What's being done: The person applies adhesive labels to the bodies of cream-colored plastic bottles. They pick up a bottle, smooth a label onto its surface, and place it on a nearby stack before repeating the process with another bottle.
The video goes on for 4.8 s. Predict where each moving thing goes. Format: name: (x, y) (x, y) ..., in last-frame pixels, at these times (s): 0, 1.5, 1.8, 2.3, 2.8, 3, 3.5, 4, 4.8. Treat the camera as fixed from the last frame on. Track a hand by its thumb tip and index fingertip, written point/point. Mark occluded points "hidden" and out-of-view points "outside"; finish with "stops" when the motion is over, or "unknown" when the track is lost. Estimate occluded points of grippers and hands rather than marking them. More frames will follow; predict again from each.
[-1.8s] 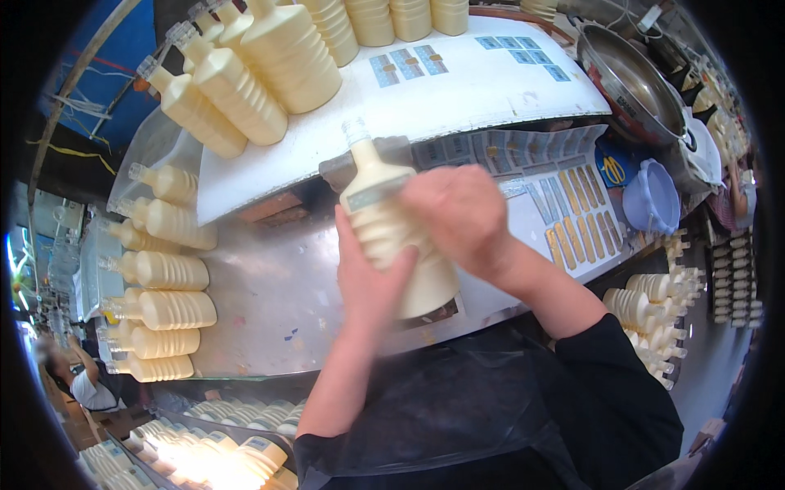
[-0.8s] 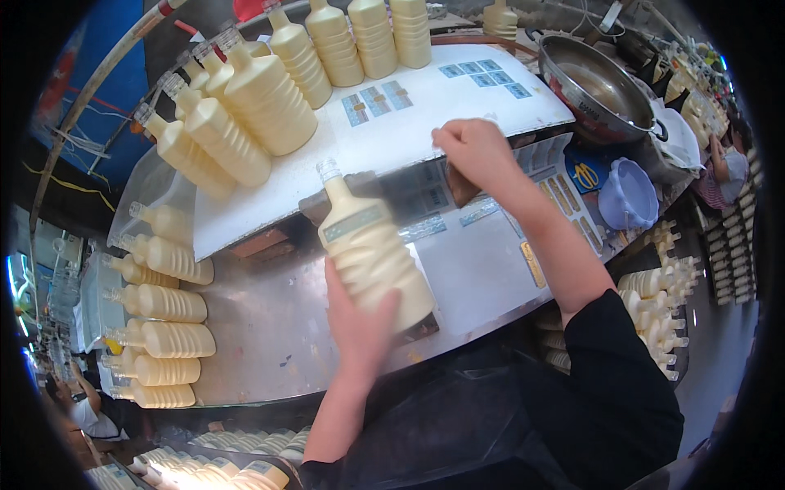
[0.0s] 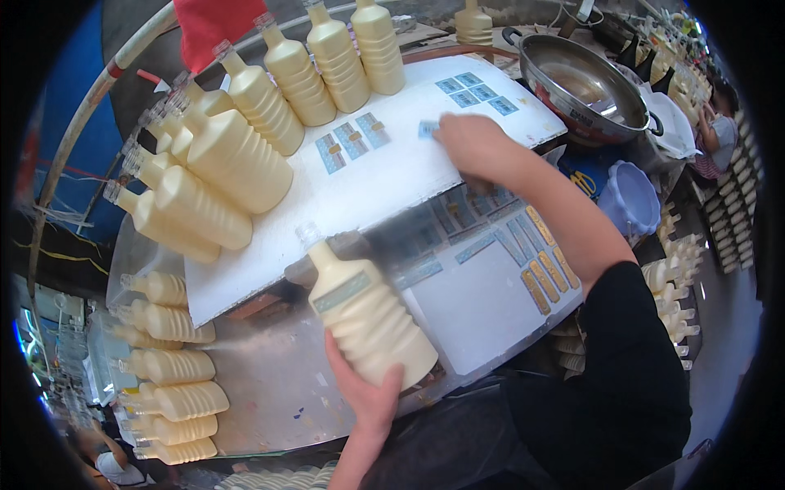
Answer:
flat brown scraper: (476, 183) hidden (459, 374) (458, 373) (455, 375) (456, 375) (459, 372) (457, 367) (420, 346)
blue barcode label: (429, 130) (395, 372) (396, 365) stops
left hand: (397, 365)/(329, 330) (378, 352)/(344, 333) (384, 360)/(343, 334) (391, 362)/(342, 335) (388, 362)/(344, 335) (387, 361)/(343, 335) (387, 363)/(344, 335) (395, 365)/(345, 335) (365, 359)/(345, 335)
right hand: (453, 145)/(452, 140) (435, 383)/(430, 376) (413, 350)/(424, 298) (412, 347)/(423, 299) (410, 348)/(423, 298) (410, 348)/(422, 298) (411, 347)/(421, 298) (418, 326)/(417, 300) (424, 356)/(416, 334)

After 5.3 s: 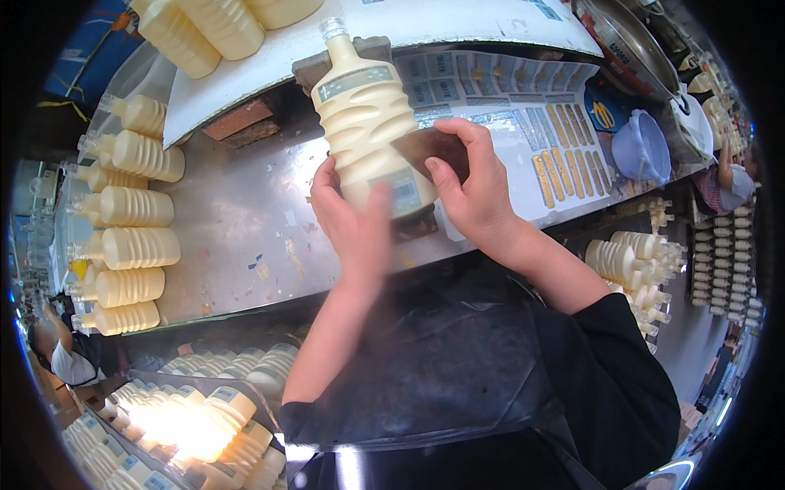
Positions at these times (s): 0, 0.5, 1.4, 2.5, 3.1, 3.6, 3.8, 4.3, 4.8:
cream ribbed bottle: (369, 130) (372, 134) (372, 134) (354, 140) (372, 127) (389, 116) (390, 114) (374, 110) (374, 110)
flat brown scraper: (429, 151) (380, 237) (356, 221) hidden (536, 243) (539, 257) (540, 262) (488, 228) (432, 136)
blue barcode label: (396, 192) (396, 191) (394, 188) (380, 196) hidden hidden hidden hidden hidden
gold strip label: (543, 180) (543, 180) (543, 180) (543, 180) (543, 180) (538, 205) (521, 205) (418, 156) (352, 93)
left hand: (373, 179)/(330, 161) (346, 190)/(334, 163) (314, 191)/(330, 167) (375, 213)/(329, 180) (383, 211)/(364, 171) (411, 220)/(402, 186) (449, 221)/(446, 187) (409, 167)/(399, 157) (327, 110)/(325, 117)
right hand: (434, 162)/(441, 124) (428, 233)/(409, 229) (403, 248)/(382, 236) (417, 230)/(404, 223) (533, 202)/(531, 196) (534, 238)/(539, 223) (525, 217)/(520, 214) (447, 176)/(425, 126) (387, 80)/(392, 88)

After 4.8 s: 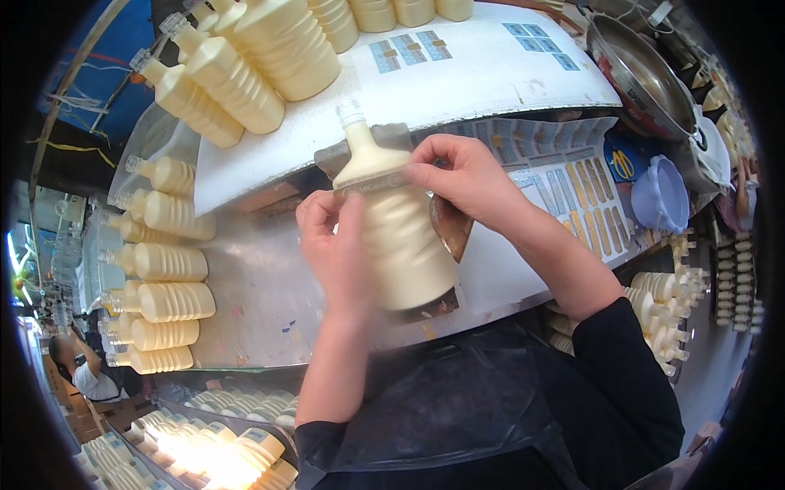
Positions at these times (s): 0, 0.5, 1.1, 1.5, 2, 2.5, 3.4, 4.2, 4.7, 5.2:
cream ribbed bottle: (392, 227) (393, 203) (399, 205) (400, 203) (402, 200) (400, 201) (397, 204) (397, 205) (396, 205) (390, 219)
flat brown scraper: (451, 227) (445, 227) (452, 211) (449, 229) (454, 222) (453, 224) (440, 236) (450, 231) (415, 166) (432, 176)
left hand: (351, 200)/(350, 205) (349, 182)/(333, 170) (361, 180)/(345, 167) (369, 182)/(347, 165) (362, 181)/(345, 164) (364, 183)/(346, 164) (370, 182)/(347, 165) unknown
right hand: (407, 170)/(413, 176) (400, 170)/(413, 177) (408, 158)/(408, 156) (395, 173)/(399, 162) (404, 161)/(394, 158) (403, 164)/(394, 161) (401, 173)/(403, 162) (406, 166)/(401, 159) (428, 152)/(420, 124) (440, 174)/(430, 158)

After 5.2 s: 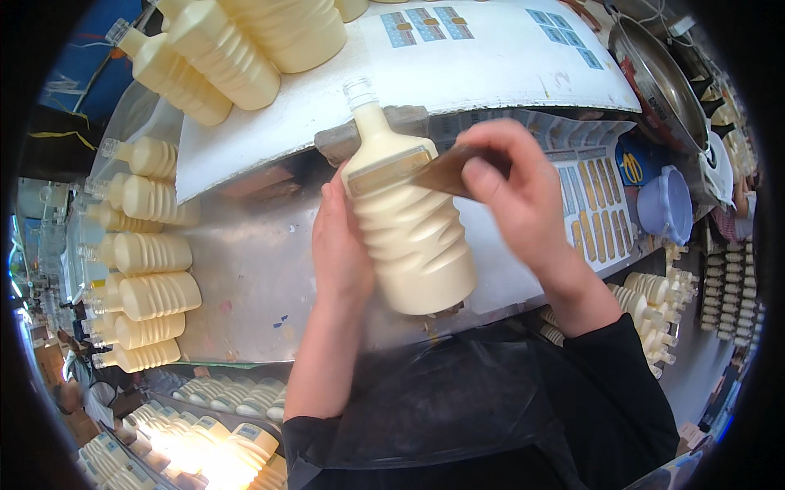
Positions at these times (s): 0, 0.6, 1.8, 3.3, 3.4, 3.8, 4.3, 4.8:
flat brown scraper: (454, 171) (462, 226) (467, 229) (468, 226) (468, 226) (464, 230) (435, 127) (458, 157)
left hand: (326, 181)/(358, 158) (354, 169)/(350, 158) (350, 172)/(354, 160) (357, 171)/(358, 162) (357, 173)/(358, 163) (364, 176)/(357, 160) (307, 173)/(349, 157) (350, 172)/(347, 159)
right hand: (462, 170)/(452, 151) (408, 162)/(414, 144) (417, 161)/(419, 146) (420, 161)/(421, 147) (420, 161)/(421, 147) (417, 164)/(419, 148) (436, 128)/(430, 104) (455, 152)/(458, 121)

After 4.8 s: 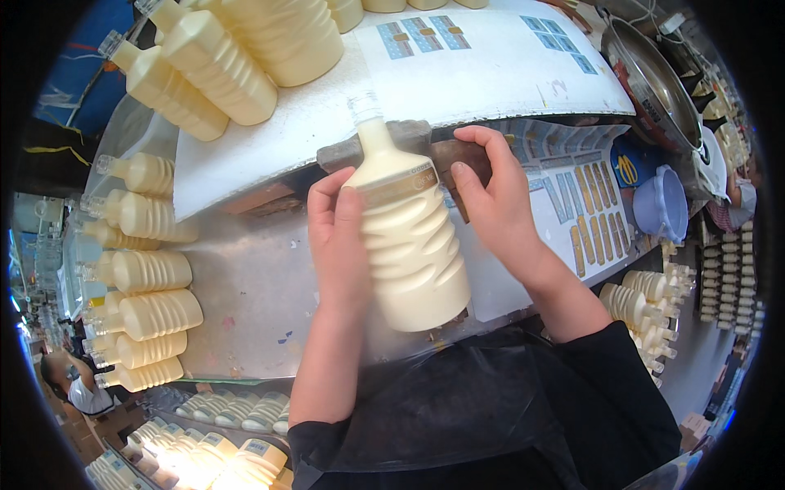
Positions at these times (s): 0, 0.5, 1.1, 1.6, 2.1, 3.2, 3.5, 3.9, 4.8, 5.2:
flat brown scraper: (459, 169) (407, 204) (379, 239) (368, 233) (411, 132) (428, 123) (411, 135) (386, 142) (412, 137) (333, 145)
gold strip label: (396, 187) (392, 188) (409, 184) (410, 184) (407, 187) (392, 191) (390, 192) (377, 195) (388, 189) (392, 188)
left hand: (352, 188)/(349, 174) (347, 188)/(349, 177) (322, 193)/(359, 171) (313, 197)/(360, 174) (319, 196)/(363, 174) (418, 240)/(340, 184) (440, 262)/(362, 189) (436, 260)/(342, 194) (435, 267)/(363, 208) (457, 259)/(384, 203)
right hand: (455, 165)/(458, 133) (425, 218)/(414, 204) (418, 262)/(396, 248) (411, 241)/(392, 229) (425, 135)/(415, 91) (441, 137)/(431, 90) (427, 143)/(417, 105) (416, 147)/(401, 108) (425, 136)/(415, 104) (355, 162)/(343, 130)

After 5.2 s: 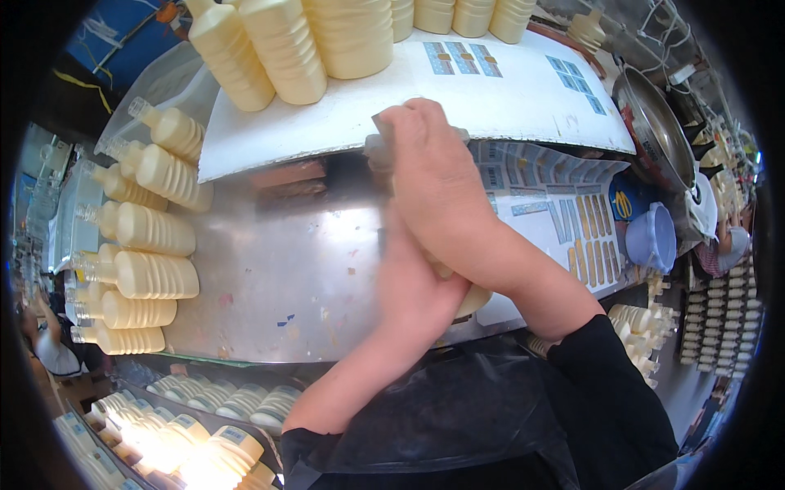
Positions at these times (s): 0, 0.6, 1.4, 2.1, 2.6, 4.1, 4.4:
cream ribbed bottle: (437, 235) (435, 226) (442, 236) (445, 217) (458, 209) (424, 231) (421, 231)
flat brown scraper: (384, 132) (469, 141) (470, 131) (471, 124) hidden (527, 186) (517, 158)
gold strip label: (423, 184) (432, 182) (433, 177) (434, 172) hidden (412, 188) (406, 192)
left hand: (474, 255)/(414, 196) (461, 257)/(394, 177) (479, 247)/(415, 185) (473, 241)/(397, 171) (461, 222)/(400, 180) (432, 269)/(370, 202) (429, 274)/(366, 208)
right hand: (402, 151)/(395, 122) (479, 148)/(477, 119) (384, 163)/(375, 129) (484, 132)/(481, 104) (394, 186)/(373, 167) (515, 127)/(503, 134) (514, 101)/(505, 86)

